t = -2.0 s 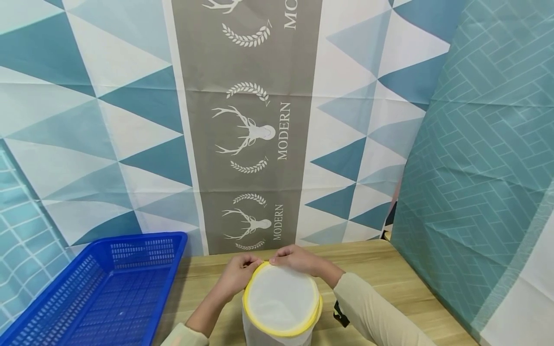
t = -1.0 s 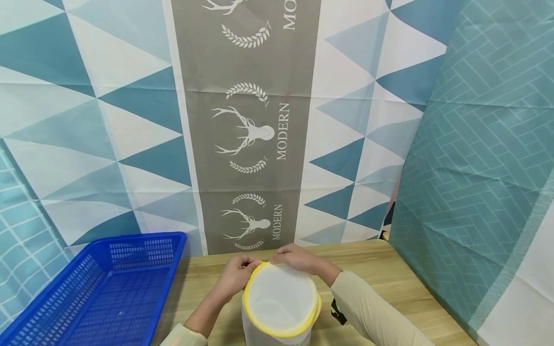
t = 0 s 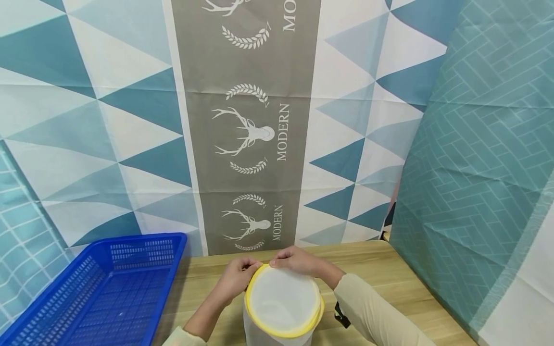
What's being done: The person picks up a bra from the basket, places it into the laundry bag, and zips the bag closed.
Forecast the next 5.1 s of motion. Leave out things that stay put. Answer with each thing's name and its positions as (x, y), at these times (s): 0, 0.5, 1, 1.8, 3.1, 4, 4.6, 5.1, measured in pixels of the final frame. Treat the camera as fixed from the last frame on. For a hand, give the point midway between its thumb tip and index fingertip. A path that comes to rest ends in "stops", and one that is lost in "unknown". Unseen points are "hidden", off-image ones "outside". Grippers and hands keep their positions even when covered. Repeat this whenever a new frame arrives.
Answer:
right hand: (265, 269) (266, 269) (262, 271) (265, 272) (264, 272) (280, 274) (281, 269) (281, 263)

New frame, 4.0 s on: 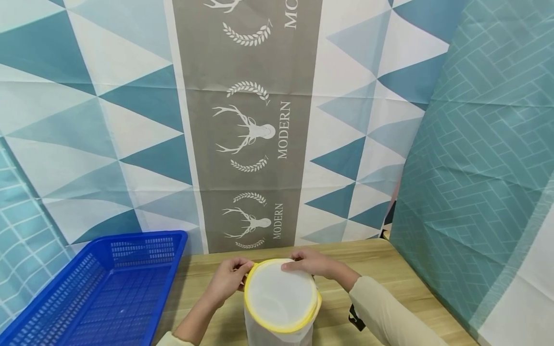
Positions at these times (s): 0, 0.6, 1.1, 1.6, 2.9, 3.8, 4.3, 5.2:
left hand: (248, 268) (251, 265) (258, 263) (262, 263) (261, 265) stops
right hand: (280, 273) (282, 267) (282, 262) (270, 265) (266, 267) (267, 270) (261, 271) (266, 268)

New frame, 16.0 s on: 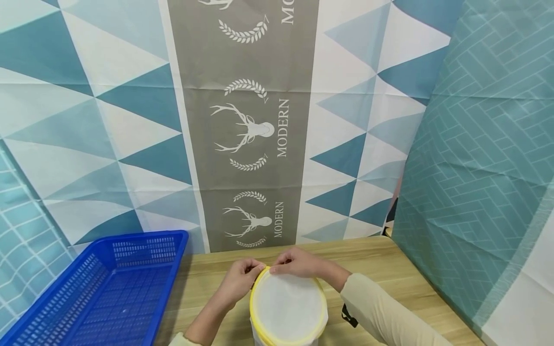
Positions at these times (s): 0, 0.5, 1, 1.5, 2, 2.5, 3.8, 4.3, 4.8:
left hand: (261, 270) (263, 271) (264, 272) (265, 270) (275, 267) stops
right hand: (265, 277) (265, 279) (268, 277) (270, 275) (279, 276) (279, 277) stops

